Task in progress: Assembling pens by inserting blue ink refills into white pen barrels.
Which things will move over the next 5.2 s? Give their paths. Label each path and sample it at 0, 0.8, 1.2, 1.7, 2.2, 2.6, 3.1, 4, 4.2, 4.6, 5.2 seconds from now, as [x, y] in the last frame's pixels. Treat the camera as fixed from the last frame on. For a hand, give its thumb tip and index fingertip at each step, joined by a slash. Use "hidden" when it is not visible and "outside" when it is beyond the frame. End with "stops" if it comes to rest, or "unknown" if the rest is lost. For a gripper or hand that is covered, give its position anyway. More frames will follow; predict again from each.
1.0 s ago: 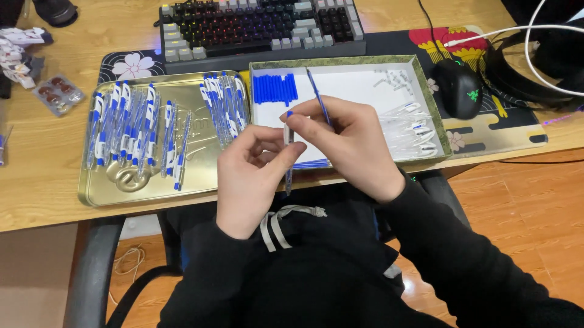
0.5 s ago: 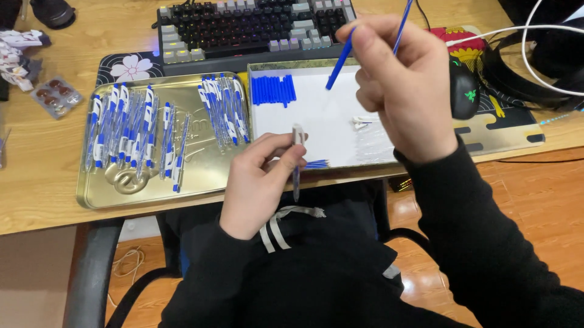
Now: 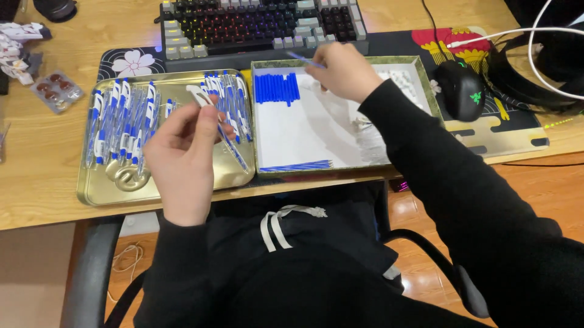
clear pen barrel with white clip: [220, 130] [237, 137] [242, 128] [267, 60] [348, 1] [338, 50] [408, 60] [388, 68] [398, 115] hidden hidden
thin blue ink refill: [312, 62] [293, 78] [283, 100] [298, 36] [321, 27] [340, 19] [405, 61] [393, 75] [385, 115] [399, 126] [400, 91]
thin blue ink refill: hidden hidden hidden [266, 67] [279, 76] [287, 83] [304, 159] hidden hidden hidden hidden
small metal spring: hidden hidden hidden hidden [287, 31] [298, 43] hidden hidden hidden hidden hidden
left hand: [213, 108]/[221, 117] [232, 119]/[239, 113] [216, 111]/[204, 96] [254, 126]/[265, 118] [270, 131]/[280, 121] [273, 131]/[279, 125] [279, 155]/[273, 156] [308, 180]/[296, 177] [305, 179]/[299, 173] [310, 181]/[301, 173] [312, 179]/[300, 176]
right hand: [306, 68]/[313, 73] [281, 84]/[291, 75] [256, 105]/[275, 130] [264, 66]/[258, 67] [377, 12]/outside [294, 29]/[283, 40] [402, 69]/[418, 86] [380, 79]/[383, 84] [378, 126]/[384, 125] [399, 145]/[400, 142] [394, 98]/[396, 102]

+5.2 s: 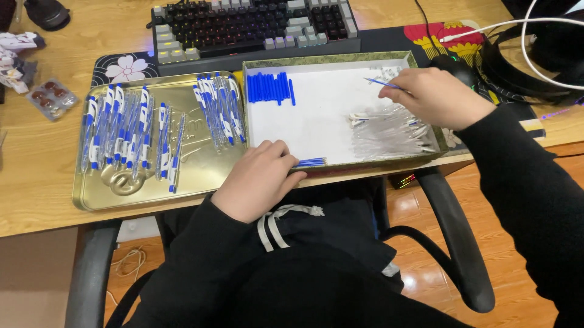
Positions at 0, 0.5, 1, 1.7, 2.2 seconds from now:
thin blue ink refill: [391, 86] [375, 101] [377, 103] [374, 106] [375, 89]
left hand: [304, 177]/[293, 174] [297, 178]/[293, 167] [298, 179]/[292, 167] [296, 178]/[288, 168] [187, 139]/[163, 118]
right hand: [384, 93]/[387, 97] [369, 107]/[371, 108] [373, 107]/[377, 113] [369, 113]/[371, 113] [361, 90]/[365, 101]

